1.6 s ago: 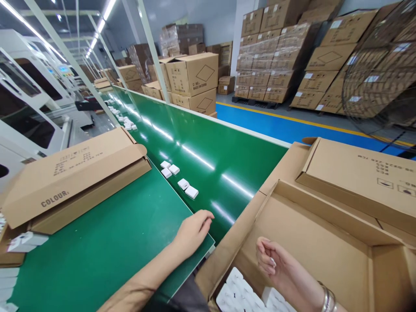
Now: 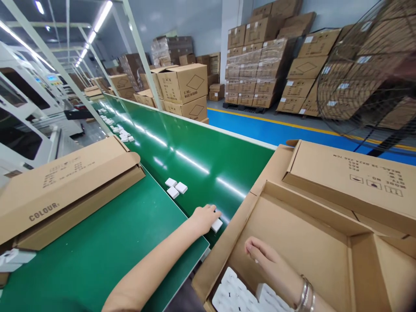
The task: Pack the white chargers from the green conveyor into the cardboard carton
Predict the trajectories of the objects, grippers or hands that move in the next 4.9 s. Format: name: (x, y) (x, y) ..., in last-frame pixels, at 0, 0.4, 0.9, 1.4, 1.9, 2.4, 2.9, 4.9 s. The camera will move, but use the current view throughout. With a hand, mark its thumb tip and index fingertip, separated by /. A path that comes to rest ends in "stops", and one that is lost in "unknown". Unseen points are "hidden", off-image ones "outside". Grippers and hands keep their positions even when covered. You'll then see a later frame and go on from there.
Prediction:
pair of white chargers: (215, 223) (191, 232) (176, 253) (201, 256) hidden hidden hidden hidden
white charger: (181, 187) (181, 187) (185, 196) (225, 200) (323, 284) (332, 300) (334, 307) hidden
pair of white chargers: (172, 187) (172, 187) (172, 187) (172, 187) (172, 187) (172, 187) (219, 220) (237, 306)
left hand: (206, 224)/(217, 222) (205, 238)/(207, 220) (210, 268)/(213, 246) (220, 286)/(221, 235) (248, 289)/(255, 274) (221, 228)/(230, 230) (209, 224)/(213, 218) (236, 244)/(253, 250)

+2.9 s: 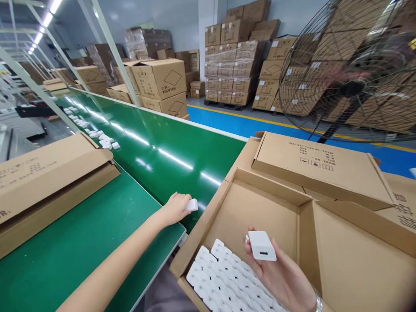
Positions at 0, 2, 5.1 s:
pair of white chargers: (192, 205) (187, 242) hidden
left hand: (186, 212)/(190, 207) (201, 219)/(217, 223) (229, 268)/(225, 281)

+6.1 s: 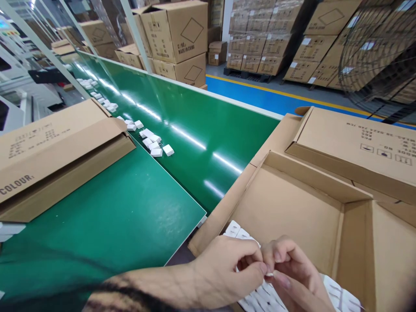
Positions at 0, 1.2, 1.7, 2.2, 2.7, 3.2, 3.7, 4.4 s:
white charger: (157, 153) (157, 153) (157, 153) (180, 167) (146, 197) (154, 204) (159, 209) (165, 209)
row of white chargers: (168, 150) (168, 150) (168, 150) (168, 150) (196, 172) (182, 175) (167, 205) (176, 203)
white charger: hidden hidden hidden hidden hidden (155, 158) (155, 158) (185, 166)
left hand: (265, 273)/(263, 284) (254, 274)/(254, 275) (208, 194)/(214, 196) (181, 174)/(182, 168) (150, 206)/(158, 197) (162, 212)/(165, 200) (167, 220)/(165, 194) (185, 170)/(190, 167)
right hand: (276, 274)/(276, 267) (268, 266)/(266, 257) unknown

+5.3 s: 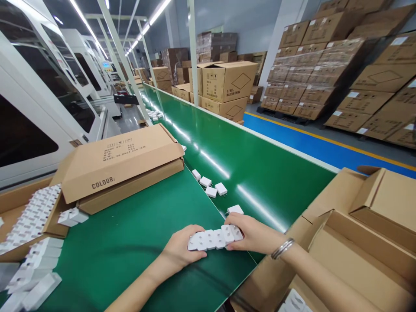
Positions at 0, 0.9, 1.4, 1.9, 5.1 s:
row of white chargers: (218, 237) (207, 237) outside outside outside
left hand: (203, 257)/(207, 237) (191, 250)/(195, 222) (263, 252)/(263, 243) (253, 215)/(243, 206) outside
right hand: (232, 246)/(228, 232) (205, 247)/(208, 228) (374, 285)/(355, 311) outside outside

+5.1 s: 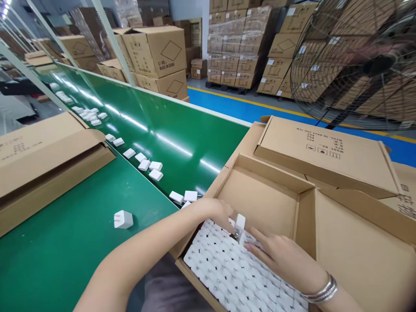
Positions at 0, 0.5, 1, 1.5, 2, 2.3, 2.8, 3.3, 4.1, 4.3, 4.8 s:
row of white chargers: (250, 241) (237, 227) (241, 241) hidden hidden hidden hidden hidden hidden hidden hidden
white charger: hidden hidden (187, 209) (187, 209) (198, 205) (203, 250) (229, 202) hidden hidden hidden hidden
white charger: hidden hidden hidden hidden (155, 184) (155, 184) (155, 184) (179, 191) (105, 225) (101, 224) (101, 224)
row of white chargers: hidden hidden hidden hidden hidden hidden hidden hidden (198, 193) (202, 193) (212, 167)
left hand: (234, 233)/(231, 226) (232, 222)/(228, 221) (170, 212)/(177, 203) (128, 222)/(132, 202) (178, 225)/(186, 207) (202, 262)/(203, 238) (186, 214)/(192, 209) (178, 197)/(180, 195) (107, 217)/(115, 210) (159, 215)/(166, 206) (160, 199)/(165, 192)
right hand: (247, 246)/(246, 243) (238, 225)/(235, 219) unknown

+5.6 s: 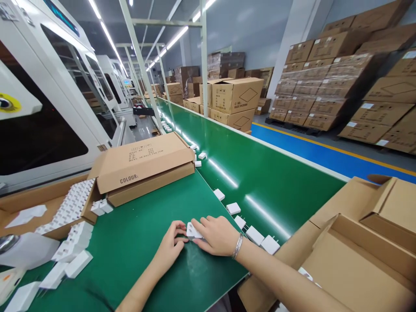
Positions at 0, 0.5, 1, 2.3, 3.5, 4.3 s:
row of white chargers: (194, 231) (194, 233) outside outside outside outside
left hand: (180, 245)/(188, 227) (182, 254)/(194, 242) (249, 270)/(255, 280) (254, 252)/(265, 255) (257, 244)/(267, 251) (257, 221)/(264, 220)
right hand: (192, 243)/(192, 226) (190, 246)/(195, 226) (365, 298)/outside outside (384, 307)/outside outside

